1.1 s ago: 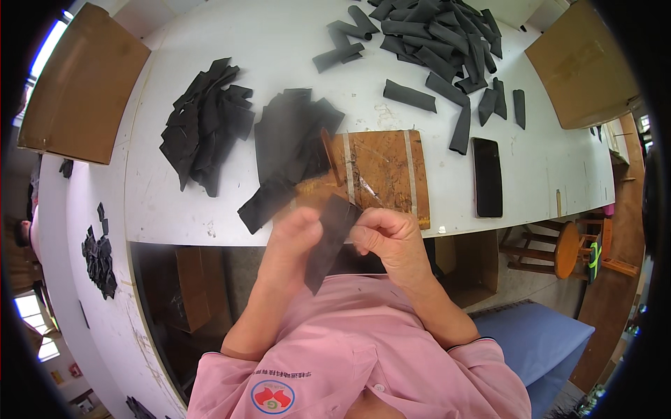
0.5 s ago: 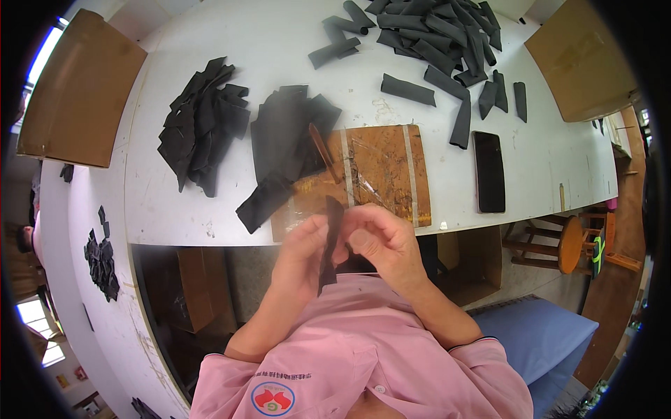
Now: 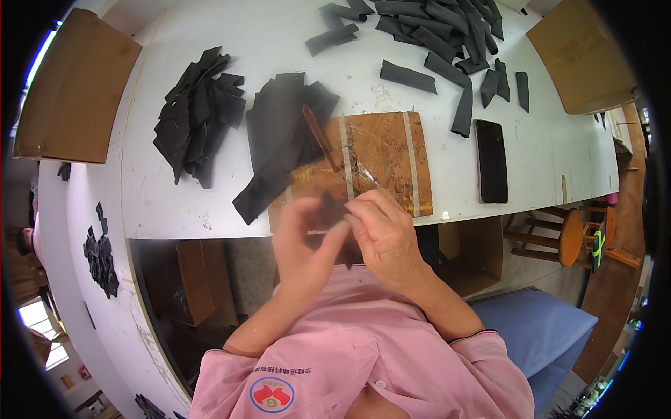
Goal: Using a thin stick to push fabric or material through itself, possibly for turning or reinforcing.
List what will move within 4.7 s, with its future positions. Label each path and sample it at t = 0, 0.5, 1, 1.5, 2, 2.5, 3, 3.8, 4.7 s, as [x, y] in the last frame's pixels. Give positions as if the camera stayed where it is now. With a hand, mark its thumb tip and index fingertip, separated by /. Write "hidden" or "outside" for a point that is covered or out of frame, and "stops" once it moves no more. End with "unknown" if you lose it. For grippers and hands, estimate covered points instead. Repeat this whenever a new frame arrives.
black fabric sleeve: [344, 230] [352, 241] [341, 236] [343, 244] [342, 220] [326, 203] [337, 253] [322, 138] [355, 144]
left hand: [335, 219]/[323, 204] [340, 237]/[336, 229] [329, 234]/[325, 233] [326, 228]/[331, 219] [335, 220]/[330, 219] [320, 221]/[310, 202] [323, 269]/[338, 224] [291, 136]/[317, 113] [357, 152]/[350, 148]
right hand: [352, 214]/[354, 208] [349, 240]/[344, 215] [350, 227]/[349, 220] [359, 238]/[360, 231] [335, 237]/[344, 211] [339, 221]/[340, 225] [340, 214]/[341, 220] [336, 125]/[341, 146] [338, 167]/[344, 164]

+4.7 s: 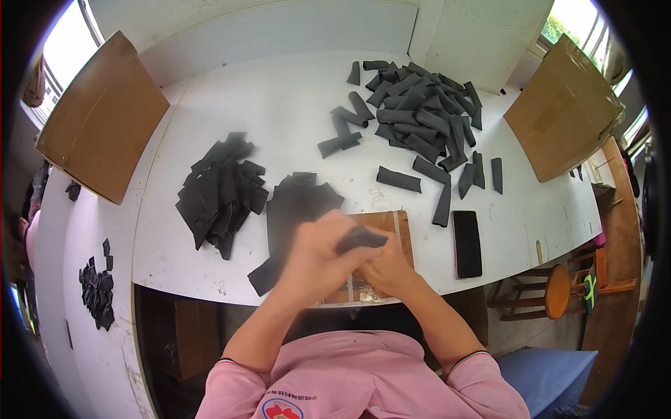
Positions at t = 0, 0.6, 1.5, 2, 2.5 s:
black fabric sleeve: [360, 239] [323, 236] hidden hidden hidden
black fabric sleeve: [267, 273] [267, 273] [315, 273] [339, 281] [347, 278]
left hand: [362, 245]/[357, 242] [294, 224]/[303, 218] [300, 281]/[309, 276] [315, 275]/[328, 268] [338, 294]/[332, 287]
right hand: [346, 255]/[349, 253] [335, 254]/[351, 250] [320, 295]/[326, 282] [338, 286]/[342, 284] [353, 285]/[358, 281]

